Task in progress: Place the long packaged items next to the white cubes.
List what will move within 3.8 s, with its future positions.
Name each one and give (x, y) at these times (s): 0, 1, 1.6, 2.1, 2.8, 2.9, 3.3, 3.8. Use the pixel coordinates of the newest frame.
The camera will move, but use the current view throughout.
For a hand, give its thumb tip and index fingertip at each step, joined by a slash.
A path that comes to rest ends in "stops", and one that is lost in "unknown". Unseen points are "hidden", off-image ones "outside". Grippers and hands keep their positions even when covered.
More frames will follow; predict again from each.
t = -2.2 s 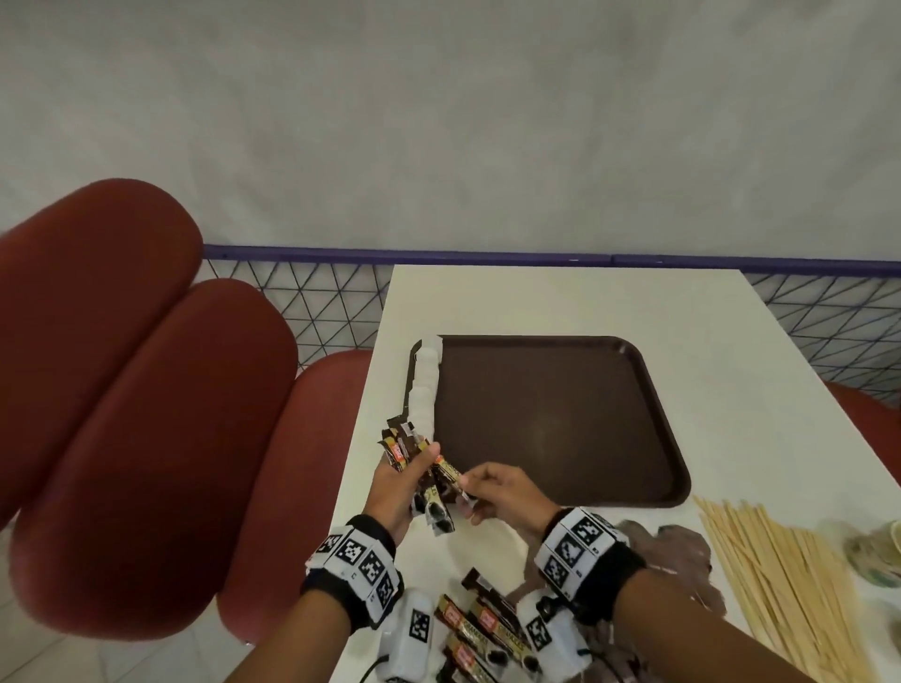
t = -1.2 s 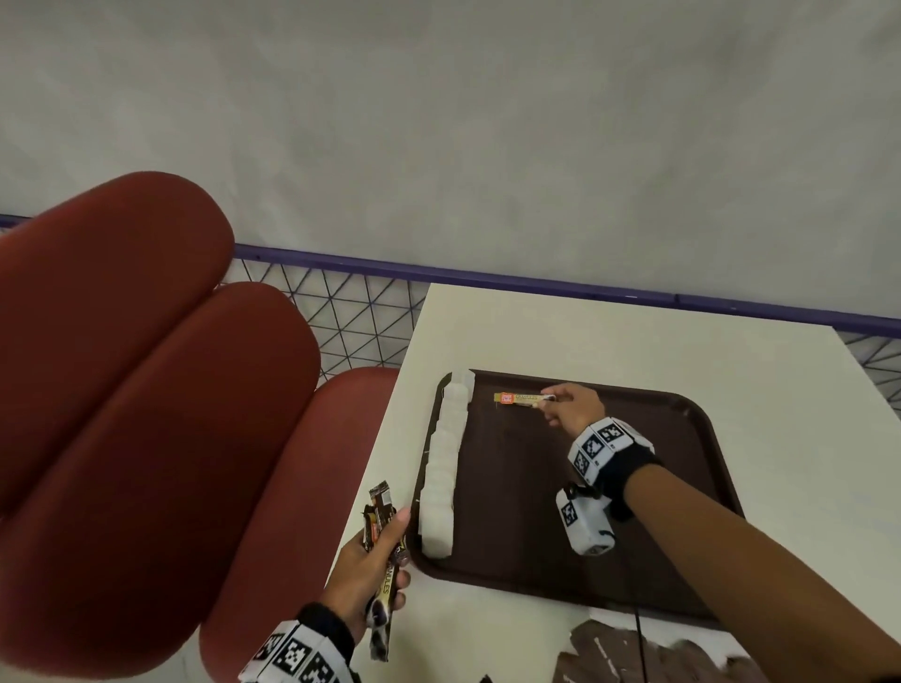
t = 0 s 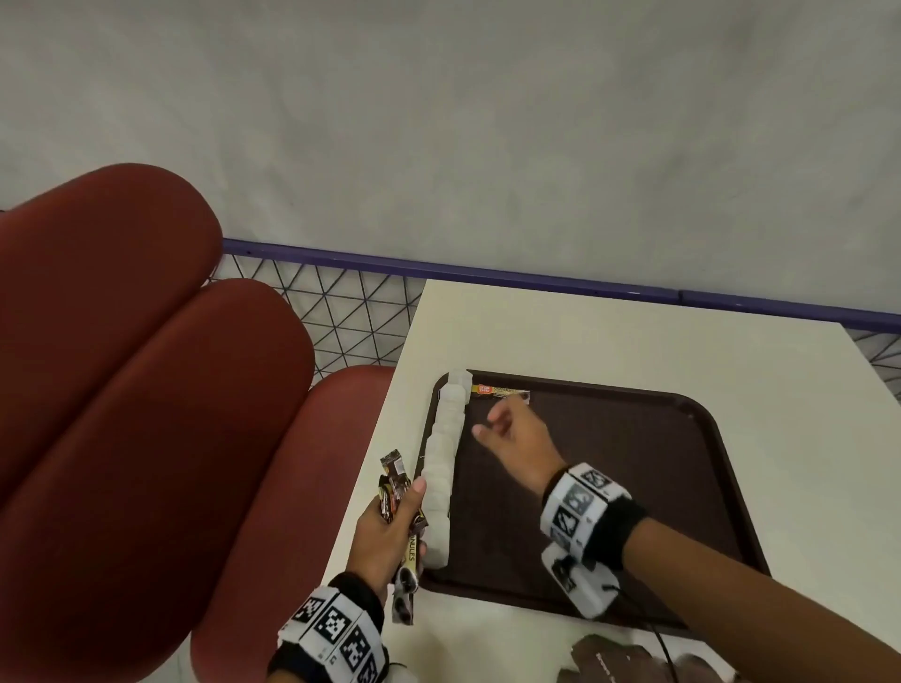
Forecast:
bunch of coffee stick sachets: (403, 532) (414, 532) (406, 513) (387, 512) (384, 516) (388, 516) (411, 517) (421, 510)
gold and black coffee stick sachet: hidden (461, 477) (463, 488) (510, 407) (499, 406) stops
left hand: (425, 481)/(420, 508) (422, 461)/(434, 485) (438, 468)/(427, 471) (413, 462)/(407, 470) (410, 464)/(400, 479) (411, 462)/(401, 480) (425, 459)/(423, 482) (435, 460)/(415, 472)
right hand: (475, 427)/(491, 419) (499, 496)/(507, 501) (482, 495)/(479, 481) (526, 416)/(538, 407) (522, 406)/(530, 397) (522, 401)/(530, 394) (452, 502)/(472, 503) (444, 577)/(461, 557)

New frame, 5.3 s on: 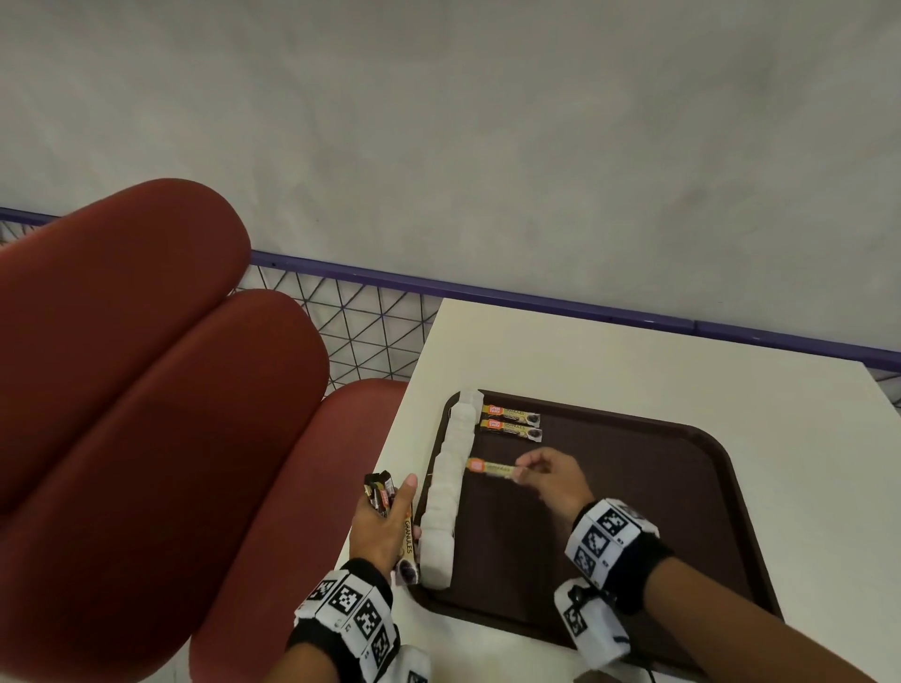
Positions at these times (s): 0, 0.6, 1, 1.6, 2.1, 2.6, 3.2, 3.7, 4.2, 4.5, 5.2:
bunch of coffee stick sachets: (394, 524) (376, 524) (385, 523) (383, 527) (392, 522) (408, 508) (395, 507) (380, 512) (379, 513) (386, 515) (421, 515)
gold and black coffee stick sachet: (497, 469) (505, 439) stops
gold and black coffee stick sachet: hidden hidden hidden hidden hidden hidden (450, 512) (506, 459) stops
left hand: (415, 477)/(405, 492) (401, 485)/(386, 496) (409, 482)/(395, 495) (407, 484)/(392, 499) (414, 479)/(400, 493) (433, 474)/(411, 475) (422, 480)/(415, 498) (401, 500)/(395, 498) (400, 499)/(395, 500) (408, 503)/(405, 502) (441, 508)/(445, 498)
right hand: (511, 474)/(517, 467) (527, 441)/(538, 433) (527, 440)/(529, 436) (531, 446)/(512, 424) (514, 456)/(503, 430) (420, 578)/(445, 579) (479, 520)/(480, 518) (529, 463)/(528, 469) (527, 454)/(534, 454) (526, 450)/(530, 450) (442, 538)/(445, 530)

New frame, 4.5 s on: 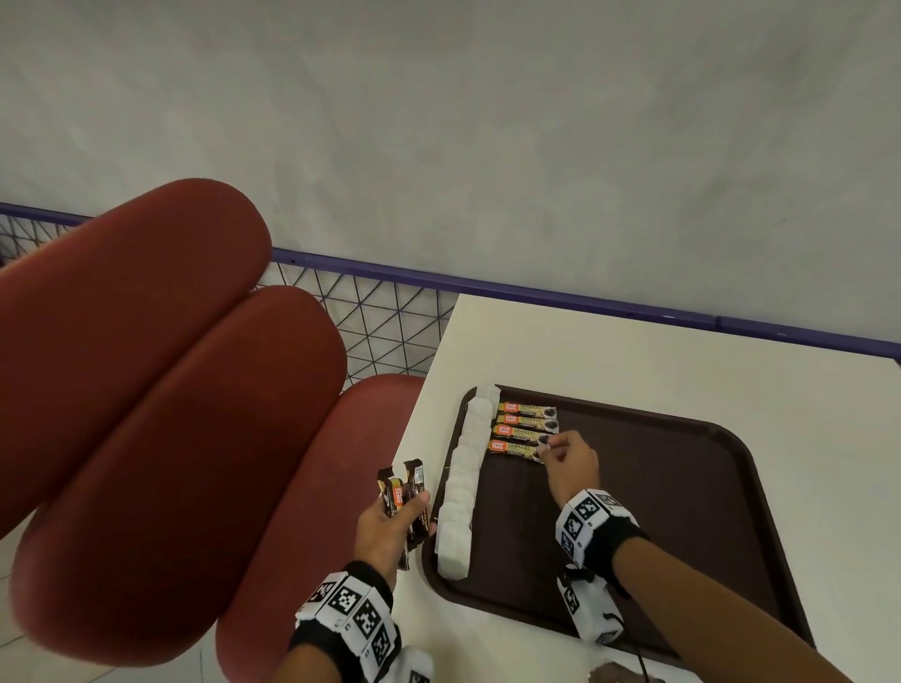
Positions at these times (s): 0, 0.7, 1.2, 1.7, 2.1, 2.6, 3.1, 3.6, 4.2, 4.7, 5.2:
bunch of coffee stick sachets: (405, 507) (440, 507) (419, 514) (425, 505) (404, 492) (419, 513) (441, 508) hidden hidden hidden hidden
gold and black coffee stick sachet: hidden hidden (479, 503) (489, 485) (520, 466) stops
gold and black coffee stick sachet: hidden hidden hidden hidden hidden hidden hidden (473, 501) (493, 496) (519, 480) (515, 480)
gold and black coffee stick sachet: hidden hidden hidden hidden hidden hidden hidden (435, 539) (446, 524) (423, 506) (430, 509)
left hand: (427, 495)/(424, 494) (460, 500)/(463, 491) (439, 483)/(452, 491) (447, 481)/(451, 483) (412, 463)/(424, 489) (426, 487)/(423, 490) (458, 486)/(448, 490) (438, 475)/(449, 504) (467, 496)/(466, 505) (418, 471)/(437, 473) (427, 475)/(426, 479)
right hand: (544, 445)/(547, 446) (460, 530)/(463, 523) (498, 524)/(506, 504) (521, 487)/(517, 484) (548, 465)/(546, 466) (545, 462)/(549, 462) (494, 506)/(507, 506) (505, 503)/(502, 505) (510, 515)/(512, 497) (534, 484)/(535, 465) (529, 485)/(529, 462)

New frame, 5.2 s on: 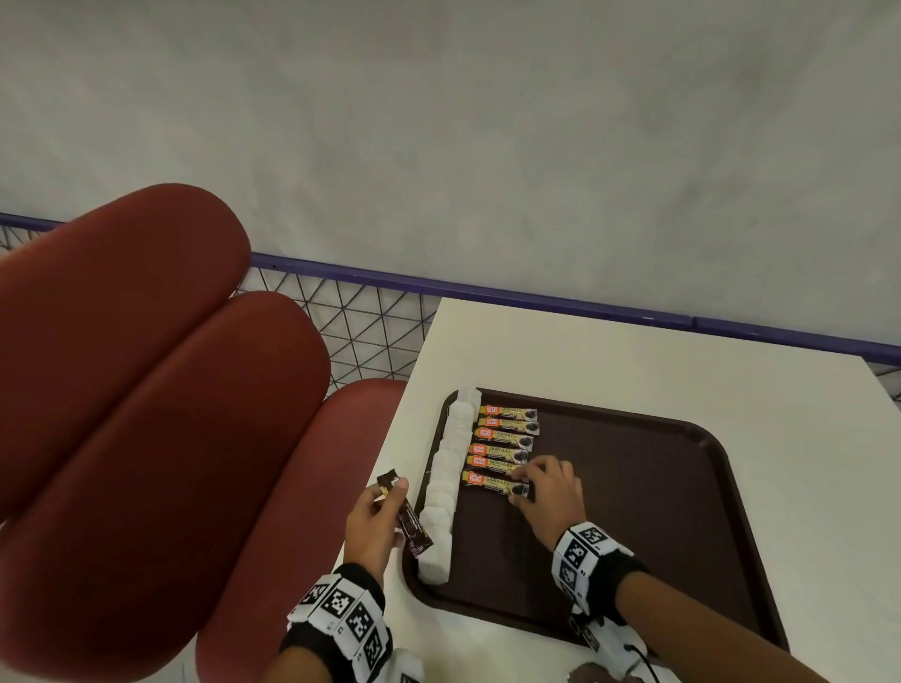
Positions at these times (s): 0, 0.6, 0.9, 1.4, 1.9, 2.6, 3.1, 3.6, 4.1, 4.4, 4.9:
gold and black coffee stick sachet: (407, 514) (445, 511) (469, 510) (469, 513) (480, 552) (492, 506) stops
left hand: (406, 480)/(405, 484) (433, 490)/(424, 498) (436, 491)/(438, 504) (434, 511)/(435, 494) (456, 513)/(450, 494) (395, 520)/(395, 508) (386, 604)/(396, 591) outside outside outside outside
right hand: (509, 487)/(509, 465) (465, 531)/(461, 506) (486, 529)/(486, 516) (493, 525)/(487, 499) (493, 522)/(488, 515) (497, 508)/(500, 479) (500, 521)/(501, 502) outside outside outside outside

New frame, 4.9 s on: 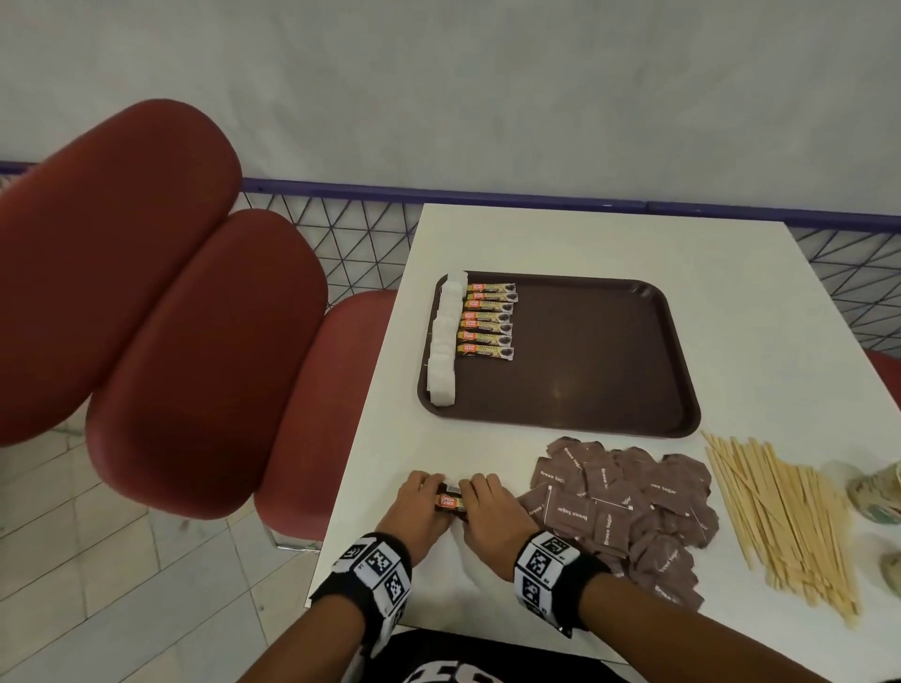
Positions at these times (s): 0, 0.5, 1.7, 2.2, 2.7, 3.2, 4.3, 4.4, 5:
bunch of coffee stick sachets: (453, 500) (484, 451) (514, 414) (523, 417) (531, 359) (526, 355) (474, 404) (466, 401) (416, 407)
gold and black coffee stick sachet: hidden hidden (446, 426) (474, 386) (495, 359) (489, 360) (491, 351) stops
left hand: (451, 504)/(443, 467) (419, 444)/(419, 430) (444, 417)/(458, 413) (460, 380)/(459, 378) (453, 384)/(448, 376) (448, 393)/(450, 384) (476, 383)/(487, 382) (468, 384)/(478, 380) (418, 388)/(428, 386)
right hand: (465, 562)/(465, 517) (463, 426)/(467, 422) (503, 391)/(503, 391) (499, 405)/(510, 397) (514, 359)/(527, 349) (511, 358)/(528, 353) (474, 359)/(463, 361) (473, 365)/(459, 361) (502, 367)/(496, 344)

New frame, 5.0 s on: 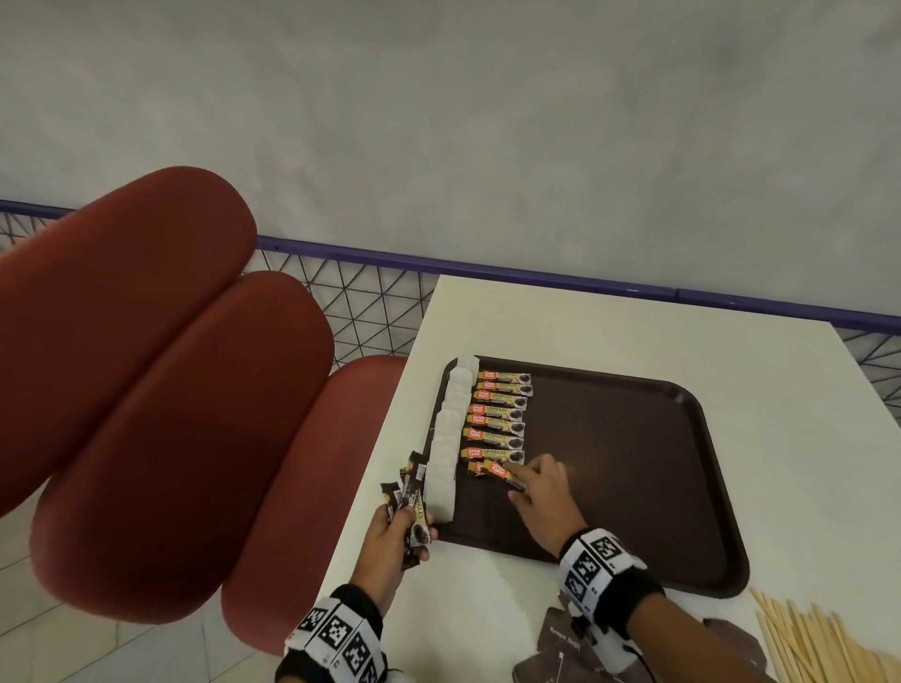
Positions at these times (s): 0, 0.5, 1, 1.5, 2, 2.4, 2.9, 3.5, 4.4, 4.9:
bunch of coffee stick sachets: (410, 510) (390, 516) (389, 519) (386, 520) (388, 520) (402, 515) (423, 518) (414, 514) (414, 512) (382, 523)
gold and black coffee stick sachet: (507, 477) (490, 490) (487, 487) (484, 487) (484, 482) (481, 476) (491, 487) stops
gold and black coffee stick sachet: hidden hidden hidden hidden hidden hidden (442, 503) (475, 514) (468, 514) (487, 500)
left hand: (410, 506)/(422, 504) (391, 517)/(404, 510) (390, 521)/(402, 513) (386, 520)/(397, 513) (388, 519)/(400, 515) (404, 514)/(415, 510) (452, 539)/(437, 511) (433, 524)/(426, 513) (432, 501)/(434, 499) (402, 517)/(401, 516)
right hand: (510, 485)/(504, 453) (498, 486)/(501, 448) (501, 488)/(504, 463) (487, 480)/(491, 448) (493, 548)/(482, 507) (460, 495)/(455, 488) (435, 494)/(449, 496) (477, 504)/(476, 496) (474, 521)/(467, 505) (493, 502)/(489, 487)

